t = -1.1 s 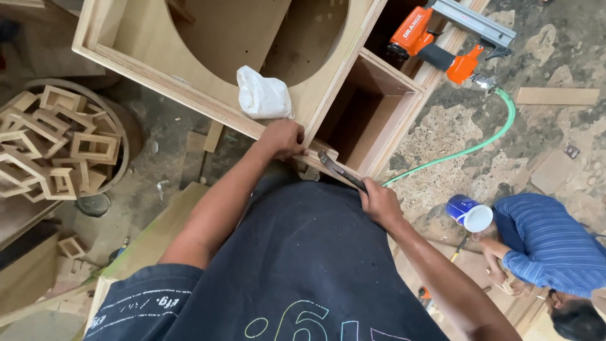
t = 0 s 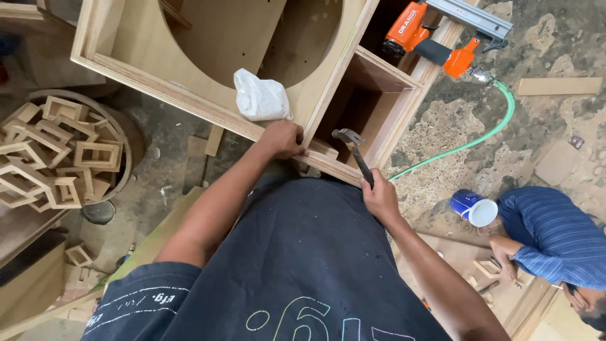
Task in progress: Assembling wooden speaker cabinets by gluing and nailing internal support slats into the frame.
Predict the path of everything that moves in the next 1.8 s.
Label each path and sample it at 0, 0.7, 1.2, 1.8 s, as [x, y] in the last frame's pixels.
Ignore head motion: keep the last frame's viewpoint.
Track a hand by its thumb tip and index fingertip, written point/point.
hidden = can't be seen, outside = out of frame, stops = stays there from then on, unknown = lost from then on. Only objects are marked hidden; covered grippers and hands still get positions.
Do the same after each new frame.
claw hammer with dark handle: [359, 157] [359, 138] [354, 98] outside
left hand: [304, 151]/[299, 144] [306, 153]/[298, 145] [306, 150]/[299, 145] [317, 152]/[300, 149]
right hand: [361, 181]/[363, 178] [361, 163]/[366, 154] [362, 130]/[367, 120] outside

